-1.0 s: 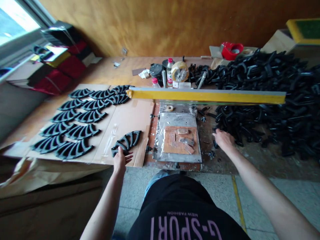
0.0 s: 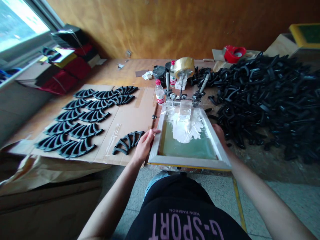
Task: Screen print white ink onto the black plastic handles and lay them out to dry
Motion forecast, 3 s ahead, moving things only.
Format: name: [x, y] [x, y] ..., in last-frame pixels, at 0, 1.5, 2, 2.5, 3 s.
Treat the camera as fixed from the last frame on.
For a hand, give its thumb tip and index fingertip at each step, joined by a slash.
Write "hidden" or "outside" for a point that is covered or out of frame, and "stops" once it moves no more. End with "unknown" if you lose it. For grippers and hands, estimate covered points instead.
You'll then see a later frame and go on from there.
screen printing frame with yellow edge: [186, 136] [195, 113] [191, 103] stops
nested bunch of black plastic handles: [130, 142] [130, 142] [130, 142] [114, 142] [106, 128]
black plastic handle: hidden [185, 138] [166, 142] [118, 157] [115, 137]
left hand: [154, 130]/[160, 131] [145, 103]/[157, 105] [169, 143]/[174, 147] [117, 154]/[123, 158] [112, 137]/[112, 141]
right hand: [205, 128]/[201, 127] [203, 121]/[205, 124] [171, 143]/[172, 144] [131, 145]/[133, 141] [126, 143]/[128, 137]

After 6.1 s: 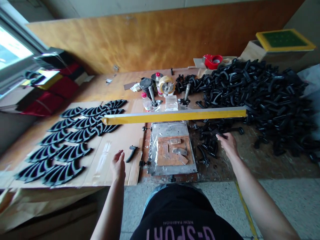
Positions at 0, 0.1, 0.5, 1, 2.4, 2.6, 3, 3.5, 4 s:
screen printing frame with yellow edge: [175, 116] [175, 116] [181, 115] [175, 148] [172, 115] [172, 115] [172, 115] [174, 115] [170, 150]
small ink squeegee: [171, 103] [171, 103] [171, 103] [171, 128] [169, 102] stops
black plastic handle: hidden [209, 138] [173, 147] hidden [172, 146] [161, 156] [150, 156] [137, 156] [124, 156]
left hand: [123, 153]/[123, 151] [126, 147]/[126, 145] [128, 119]/[138, 126] [152, 153]/[150, 146] [152, 137]/[157, 139] [163, 153]/[169, 157] unknown

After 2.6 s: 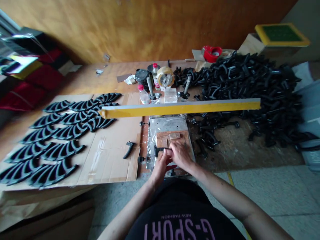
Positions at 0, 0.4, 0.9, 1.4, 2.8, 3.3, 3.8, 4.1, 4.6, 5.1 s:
screen printing frame with yellow edge: [178, 109] [178, 109] [180, 107] [174, 145] [174, 143] [179, 104] [179, 104] [179, 104] [180, 103] [176, 137]
black plastic handle: [162, 151] [150, 151] [136, 150] [124, 150] stops
black plastic handle: hidden hidden [174, 140] hidden hidden [173, 140] [140, 147] [118, 151] stops
black plastic handle: hidden hidden hidden hidden hidden hidden hidden [210, 129] [172, 146] hidden
right hand: [170, 147]/[171, 149] [208, 137]/[211, 135] [181, 141]/[174, 139] unknown

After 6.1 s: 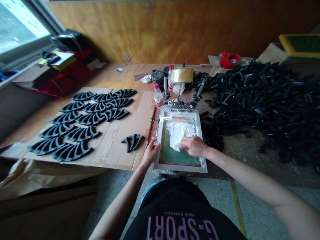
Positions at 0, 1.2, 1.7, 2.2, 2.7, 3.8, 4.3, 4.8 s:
screen printing frame with yellow edge: [180, 140] [192, 101] [192, 101] [185, 136] [180, 138] [195, 108] stops
small ink squeegee: [182, 146] [182, 91] [182, 91] [182, 91] [181, 144] [184, 95] stops
black plastic handle: hidden hidden [190, 142] hidden hidden [181, 139] [119, 147] hidden
black plastic handle: hidden hidden hidden hidden hidden hidden [214, 147] [189, 141]
left hand: [160, 144]/[158, 140] [132, 143]/[134, 149] [137, 127]/[137, 133] [150, 129]/[157, 129] [160, 143]/[158, 138] [150, 115]/[160, 114] [126, 147]/[132, 150] unknown
right hand: [183, 144]/[180, 144] [218, 142]/[211, 140] [191, 142]/[191, 139] [199, 133]/[197, 130] [187, 142]/[182, 144] [185, 140]/[188, 140] [216, 148]/[209, 146] [190, 141]/[191, 140]

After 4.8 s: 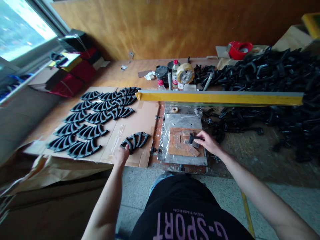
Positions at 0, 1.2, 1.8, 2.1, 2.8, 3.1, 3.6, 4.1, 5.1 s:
screen printing frame with yellow edge: [205, 98] [205, 98] [205, 98] [203, 100] [189, 133] [186, 138] [187, 138] [190, 136] [193, 97]
small ink squeegee: [190, 88] [190, 88] [190, 88] [190, 88] [190, 88] [186, 116] [186, 137] [187, 88] [187, 88]
black plastic handle: [145, 139] [125, 126] stops
black plastic handle: [140, 139] [121, 125] stops
black plastic handle: [135, 141] [116, 124] stops
black plastic handle: [131, 143] [105, 123] [113, 126] stops
right hand: [196, 139]/[197, 138] [140, 154]/[138, 144] [150, 147]/[149, 146] [198, 134]/[193, 132] unknown

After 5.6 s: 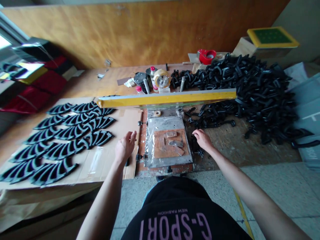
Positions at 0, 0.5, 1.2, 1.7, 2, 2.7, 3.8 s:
screen printing frame with yellow edge: [167, 99] [167, 99] [169, 138] [169, 138] [169, 138] [176, 119] [171, 100]
small ink squeegee: [164, 91] [164, 91] [164, 91] [167, 134] [166, 138] [160, 103] [160, 103]
black plastic handle: hidden [198, 134] hidden hidden hidden [172, 139] hidden
right hand: [196, 135]/[193, 135] [196, 137]/[195, 132] [191, 123]/[188, 122] [170, 135]/[168, 136] [173, 141]/[170, 142] [186, 118]/[186, 123] [188, 131]/[187, 127]

